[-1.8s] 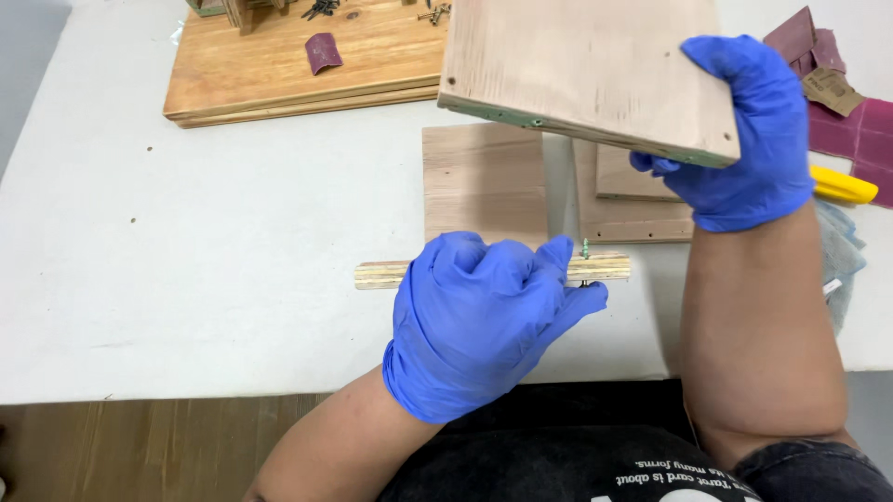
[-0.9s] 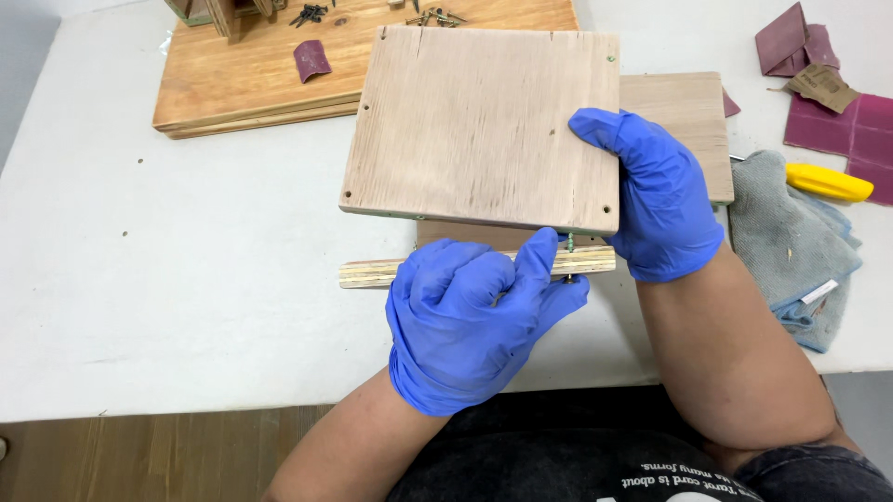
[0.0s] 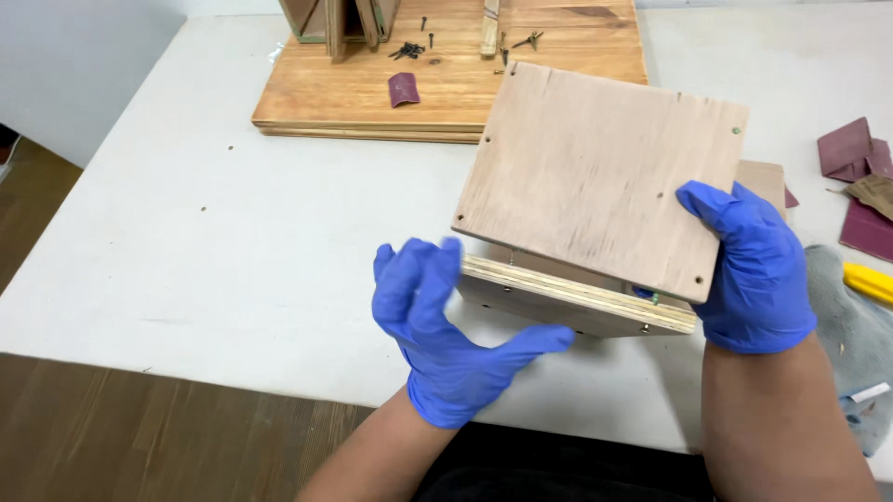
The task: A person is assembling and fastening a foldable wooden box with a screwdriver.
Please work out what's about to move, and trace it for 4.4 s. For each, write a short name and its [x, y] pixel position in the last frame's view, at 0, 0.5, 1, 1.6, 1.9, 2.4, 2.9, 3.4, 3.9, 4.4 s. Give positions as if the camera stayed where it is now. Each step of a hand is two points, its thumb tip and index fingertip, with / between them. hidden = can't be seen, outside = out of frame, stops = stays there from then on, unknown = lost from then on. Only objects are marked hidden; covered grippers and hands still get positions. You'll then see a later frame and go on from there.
square plywood panel with drilled holes: [601, 173] [618, 171] [610, 177] [611, 178] [611, 176] [613, 172] [624, 167] [618, 171] [630, 172] [621, 181]
L-shaped plywood box section with screws: [575, 297] [568, 299] [570, 300] [577, 300] [581, 299] [586, 301] [602, 303] stops
left hand: [575, 335]/[478, 267] [515, 289]/[476, 246] [524, 292]/[480, 251] [529, 286]/[488, 248] [530, 296]/[500, 261] [535, 301]/[528, 263] [553, 304]/[548, 267] [556, 288]/[530, 258] [551, 289]/[508, 256] [545, 294]/[537, 249]
right hand: [689, 195]/[677, 174] [700, 194]/[696, 177] [695, 195]/[702, 180] [700, 201]/[707, 191] [704, 194]/[710, 193] [711, 180]/[713, 187] [741, 168]/[771, 203] [728, 174]/[717, 177] [724, 184]/[727, 180] [725, 185]/[722, 183]

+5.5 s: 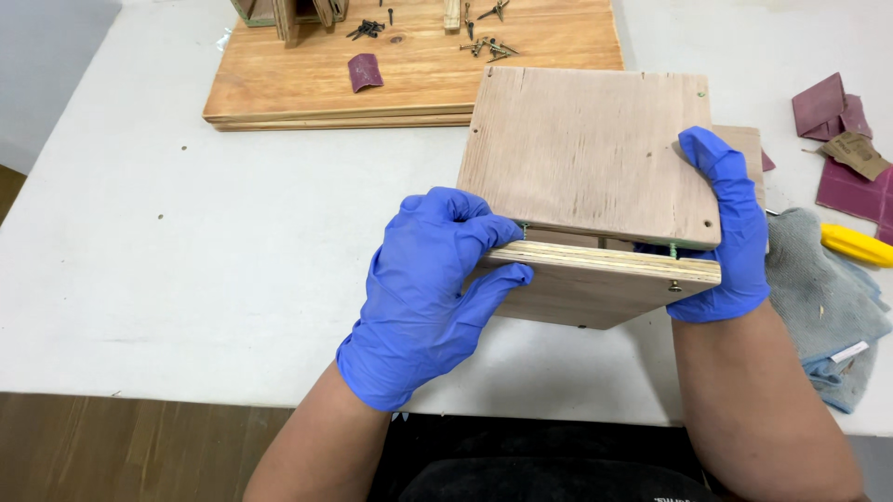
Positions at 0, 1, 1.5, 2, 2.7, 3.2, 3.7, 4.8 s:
square plywood panel with drilled holes: [590, 152] [590, 160] [587, 174] [577, 188] [570, 212] [578, 218] [566, 220] [532, 199]
L-shaped plywood box section with screws: [583, 282] [574, 293] [566, 303] [560, 323] [552, 354] [557, 365] [555, 363] [571, 330]
left hand: [522, 270]/[514, 226] [524, 281]/[483, 178] [517, 299]/[481, 200] [513, 329]/[474, 236] [495, 371]/[448, 204] [503, 384]/[447, 227] [420, 396]/[417, 191] [459, 294]/[467, 267]
right hand: [713, 147]/[701, 134] [684, 173]/[683, 170] [675, 209]/[652, 166] [735, 376]/[673, 250] [636, 401]/[657, 281] [635, 402]/[667, 304] [642, 391]/[680, 295] [642, 315]/[707, 200]

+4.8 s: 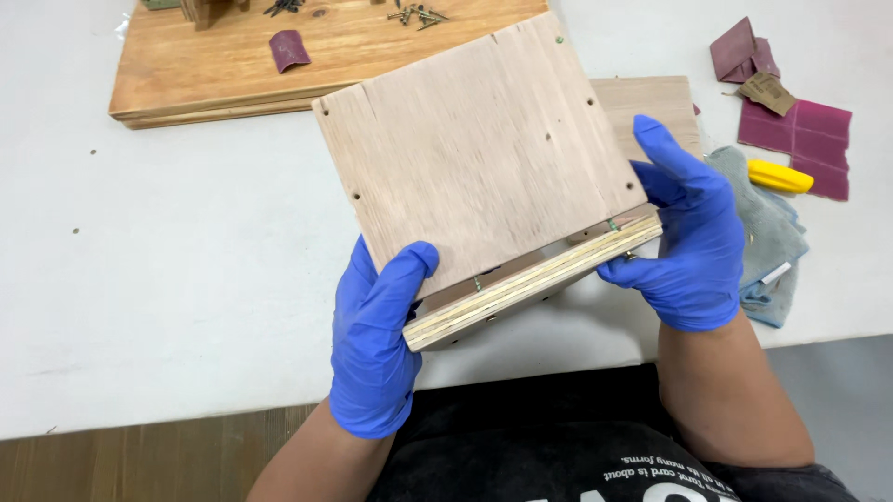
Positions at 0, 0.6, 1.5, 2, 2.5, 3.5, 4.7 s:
square plywood panel with drilled holes: [477, 158] [465, 156] [473, 161] [474, 159] [477, 162] [477, 160] [477, 187]
L-shaped plywood box section with screws: [530, 283] [512, 290] [518, 289] [523, 288] [526, 289] [543, 277] [579, 273]
yellow-handled screwdriver: [758, 172] [759, 169] [808, 371] [794, 377] [791, 378] [791, 369] [817, 294]
left hand: [415, 261]/[420, 235] [400, 248]/[404, 214] [415, 248]/[419, 214] [418, 255]/[423, 223] [420, 251]/[426, 216] [446, 255]/[440, 204] [511, 290]/[503, 218]
right hand: [596, 261]/[643, 140] [778, 187]/[793, 150] outside [828, 443]/[836, 379] [844, 456]/[853, 396] [816, 409]/[839, 383] [815, 336]/[884, 293]

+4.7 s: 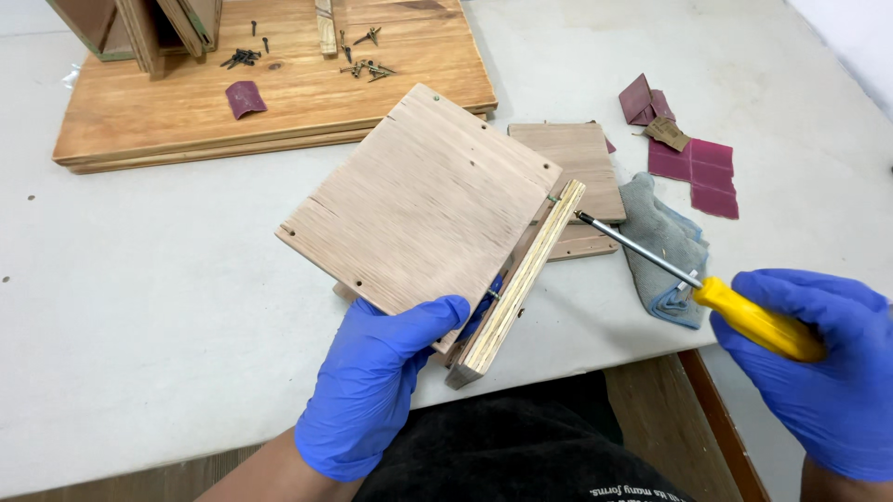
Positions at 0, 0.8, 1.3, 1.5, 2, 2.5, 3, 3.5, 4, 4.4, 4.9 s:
square plywood panel with drilled holes: [423, 213] [435, 213] [442, 217] [449, 215] [439, 221] [461, 247] [402, 228] [393, 226] [367, 231] [356, 228] [359, 228]
L-shaped plywood box section with screws: [516, 284] [524, 287] [526, 291] [537, 298] [525, 298] [559, 314] [509, 272] [504, 264] [480, 263] stops
yellow-handled screwdriver: [712, 293] [709, 305] [645, 182] [601, 121] [599, 127] [630, 389] [577, 338] [571, 327] [576, 302] [632, 299] [651, 307]
left hand: [457, 302]/[449, 241] [467, 313]/[457, 258] [465, 312]/[462, 248] [478, 324]/[467, 265] [345, 94]/[410, 151] [443, 207]/[476, 206] [377, 209]/[401, 195] [367, 215]/[386, 192] [332, 226]/[356, 207] [328, 223]/[349, 208] [327, 225]/[346, 206]
right hand: [717, 330]/[761, 289] [674, 328]/[690, 336] [590, 193]/[606, 200] [553, 169]/[586, 167] [532, 180]/[570, 168] [555, 367]/[584, 358] [512, 341]/[540, 318] [510, 331]/[531, 308] [506, 312]/[542, 302] [646, 329]/[639, 277] [666, 347]/[663, 291]

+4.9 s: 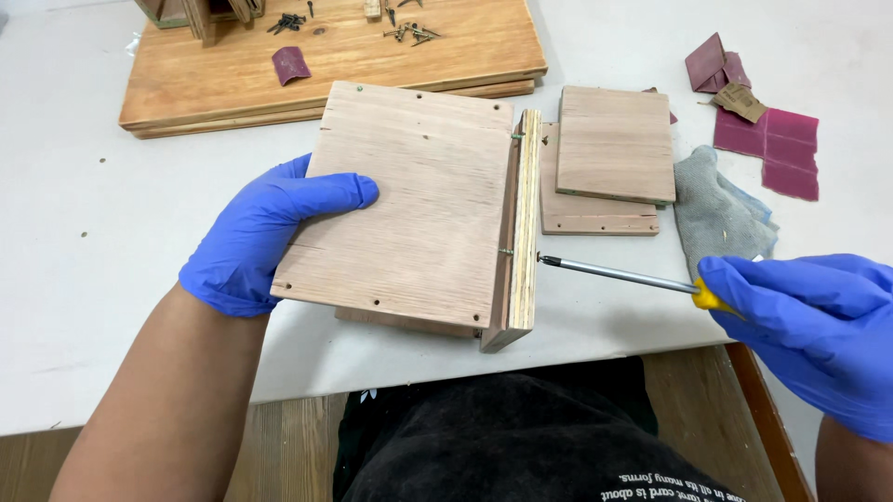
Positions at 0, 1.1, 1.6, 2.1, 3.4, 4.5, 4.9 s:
square plywood panel with drilled holes: [400, 197] [400, 200] [400, 197] [400, 195] [394, 192] [385, 190] [386, 178]
L-shaped plywood box section with screws: [518, 240] [516, 240] [516, 240] [518, 236] [508, 232] [501, 227] [503, 215]
yellow-handled screwdriver: [707, 293] [706, 290] [706, 282] [704, 277] [684, 271] [692, 257] [687, 250]
left hand: [369, 192]/[388, 174] [365, 194]/[384, 177] [370, 196]/[388, 174] [368, 192]/[384, 178] [364, 192]/[385, 171] [356, 181]/[379, 165] [358, 176]/[379, 161]
right hand: [720, 336]/[723, 275] [704, 322]/[703, 276] [705, 290]/[710, 268] [704, 290]/[707, 261] [691, 284]/[665, 296] [713, 293]/[688, 247] [699, 261]/[693, 233]

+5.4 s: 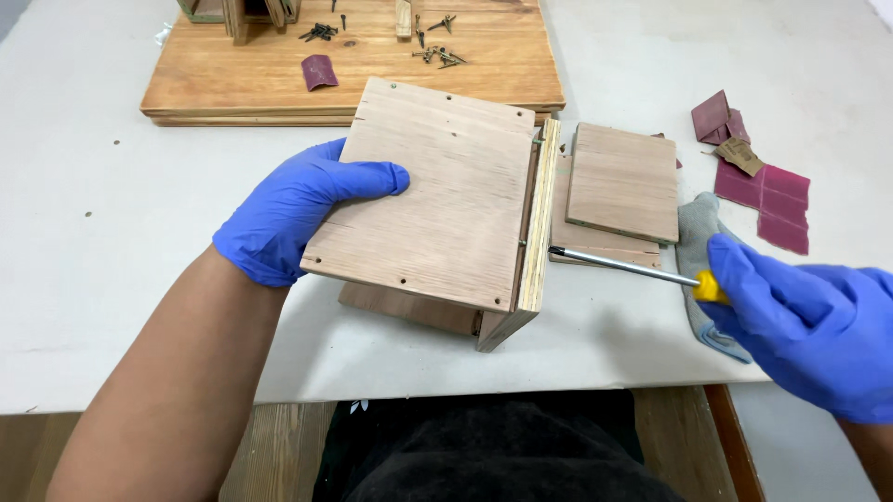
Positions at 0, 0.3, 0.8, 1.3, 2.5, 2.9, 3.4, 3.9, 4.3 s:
yellow-handled screwdriver: [707, 286] [689, 281] [701, 277] [679, 262] [684, 196] [682, 188] [685, 180] [689, 175] [695, 167]
left hand: [397, 179]/[418, 166] [393, 177]/[415, 162] [393, 170]/[415, 154] [387, 166]/[396, 152] [416, 98]/[395, 92] [416, 99]/[413, 106] [419, 101]/[378, 87] [416, 105]/[402, 97] [421, 104]/[424, 99]
right hand: [727, 301]/[711, 239] [702, 290]/[692, 264] [718, 279]/[717, 235] [692, 262]/[667, 276] [680, 195]/[691, 163] [673, 184]/[699, 150] [695, 156]/[697, 138] [684, 172]/[684, 178] [696, 159]/[703, 138]

